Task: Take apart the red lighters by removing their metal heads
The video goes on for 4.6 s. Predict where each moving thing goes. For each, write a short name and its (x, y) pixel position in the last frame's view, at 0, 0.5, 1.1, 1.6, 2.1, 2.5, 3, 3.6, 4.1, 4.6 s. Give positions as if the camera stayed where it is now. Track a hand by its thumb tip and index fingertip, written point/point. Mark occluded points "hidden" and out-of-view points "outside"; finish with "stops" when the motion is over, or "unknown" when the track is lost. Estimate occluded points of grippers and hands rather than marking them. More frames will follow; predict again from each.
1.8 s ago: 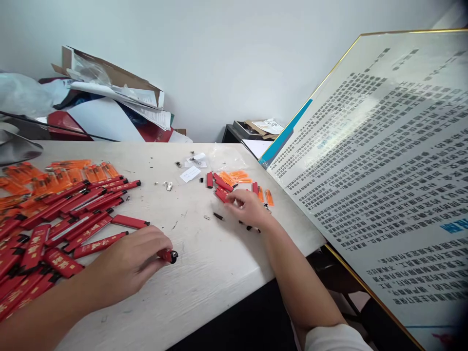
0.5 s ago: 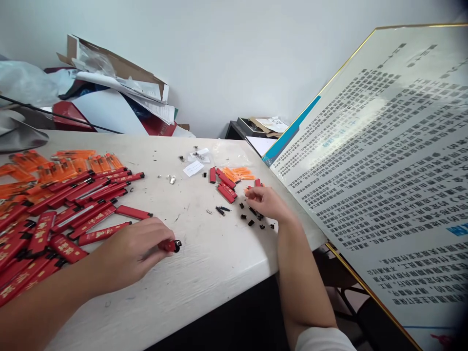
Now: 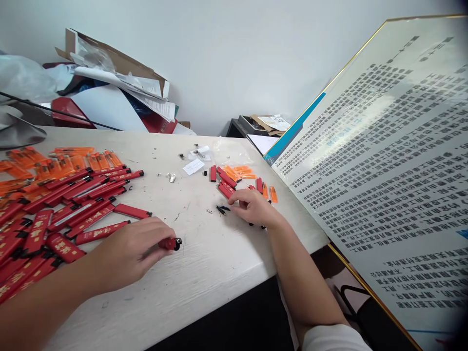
right hand: (234, 207)/(230, 207) (227, 210)/(222, 209) (229, 210)/(222, 210) (227, 210)/(222, 210) (251, 201)/(248, 202) (254, 210)/(252, 208) (237, 204)/(237, 202) (236, 185)/(234, 186) (231, 183)/(227, 184) (246, 191)/(237, 193)

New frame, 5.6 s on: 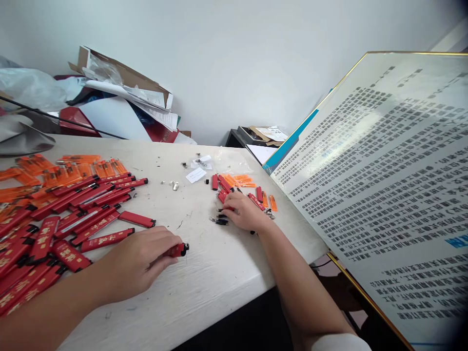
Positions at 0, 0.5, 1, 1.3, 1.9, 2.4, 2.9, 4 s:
right hand: (223, 211)/(222, 215) (239, 189)/(237, 192) (234, 191)/(233, 196) (241, 189)/(239, 191) (224, 210)/(222, 214) (242, 189)/(242, 195) (239, 192)/(240, 199) (248, 205)/(249, 210)

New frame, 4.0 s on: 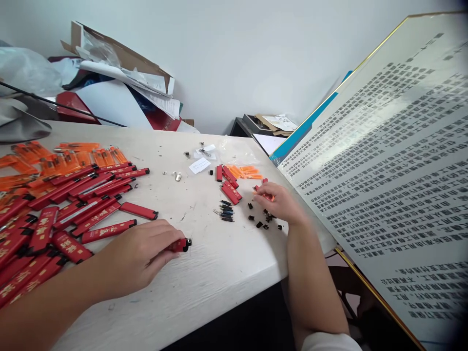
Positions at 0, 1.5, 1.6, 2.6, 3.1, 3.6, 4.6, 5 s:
red lighter with black top: (180, 246) (166, 219) (168, 220) (171, 224) (172, 225) (172, 226) (205, 249) (200, 265)
small black igniter with wire: (227, 219) (227, 219) (227, 219) (227, 219) (227, 219) (219, 223) (218, 223) (206, 237)
small black igniter with wire: (227, 216) (227, 216) (227, 216) (227, 216) (227, 216) hidden hidden (215, 224)
left hand: (175, 249)/(177, 252) (167, 226)/(176, 217) (168, 226)/(176, 218) (171, 232)/(180, 218) (170, 233)/(179, 219) (170, 233)/(180, 221) (187, 245)/(200, 243) (192, 262)/(203, 253)
right hand: (254, 198)/(255, 202) (253, 195)/(252, 195) (247, 198)/(241, 197) (231, 206)/(221, 209) (232, 217)/(229, 219) (226, 223)/(227, 229) (229, 219)/(225, 218) (225, 230)/(224, 232)

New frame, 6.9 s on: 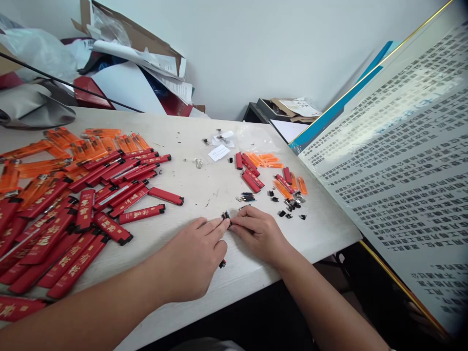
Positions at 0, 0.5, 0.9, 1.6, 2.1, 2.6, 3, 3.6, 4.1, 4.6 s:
small black igniter with wire: (249, 200) (245, 207) (243, 208) (233, 216) (233, 213) (231, 215) stops
right hand: (233, 224)/(228, 223) (252, 203)/(246, 199) (245, 213)/(240, 209) (240, 222)/(232, 219) (242, 222)/(234, 219) (240, 222)/(231, 220) (240, 222)/(231, 221) (240, 223)/(232, 223) (238, 228)/(232, 217) (235, 226)/(233, 219)

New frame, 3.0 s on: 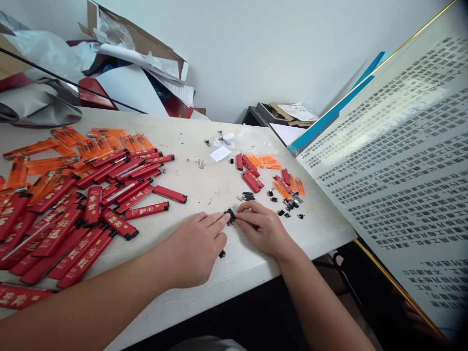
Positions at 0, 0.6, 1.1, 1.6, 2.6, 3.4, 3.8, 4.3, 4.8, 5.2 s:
red lighter with black top: (222, 253) (221, 253) (222, 253) (222, 254) (219, 245) (217, 244) (218, 245) (218, 248) stops
small black igniter with wire: (249, 197) (249, 197) (249, 197) (249, 197) (248, 199) (249, 211) (245, 210) (239, 213) stops
left hand: (213, 249)/(219, 242) (214, 249)/(219, 241) (214, 249)/(219, 242) (214, 250)/(220, 242) (209, 241)/(214, 241) (205, 241)/(212, 241) (206, 242)/(212, 242) stops
right hand: (241, 220)/(232, 218) (241, 221)/(233, 221) (239, 226)/(233, 215) (236, 224)/(234, 217) (251, 202)/(248, 200) (257, 206)/(245, 204) (248, 212)/(245, 212) (246, 210)/(241, 210) (242, 217)/(237, 217) (245, 213)/(236, 211)

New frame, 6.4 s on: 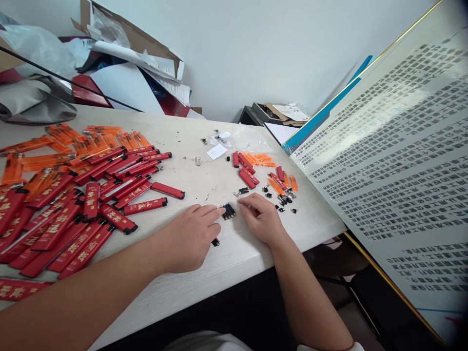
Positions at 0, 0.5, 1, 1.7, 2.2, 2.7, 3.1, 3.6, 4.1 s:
small black igniter with wire: (244, 191) (242, 192) (242, 203) (238, 196) (239, 204) (239, 206) (239, 206) (234, 212) (235, 214)
left hand: (205, 238)/(212, 237) (205, 238)/(211, 238) (205, 238)/(212, 238) (205, 238)/(211, 238) (205, 238)/(212, 239) (204, 238)/(211, 239) (204, 238)/(211, 239) (214, 230)/(226, 228) (220, 224)/(226, 229)
right hand: (244, 205)/(237, 202) (247, 197)/(242, 192) (247, 204)/(243, 202) (241, 200)/(237, 196) (248, 202)/(237, 203) (246, 205)/(235, 204) (246, 204)/(236, 204) (242, 211)/(234, 213) (239, 218)/(235, 210)

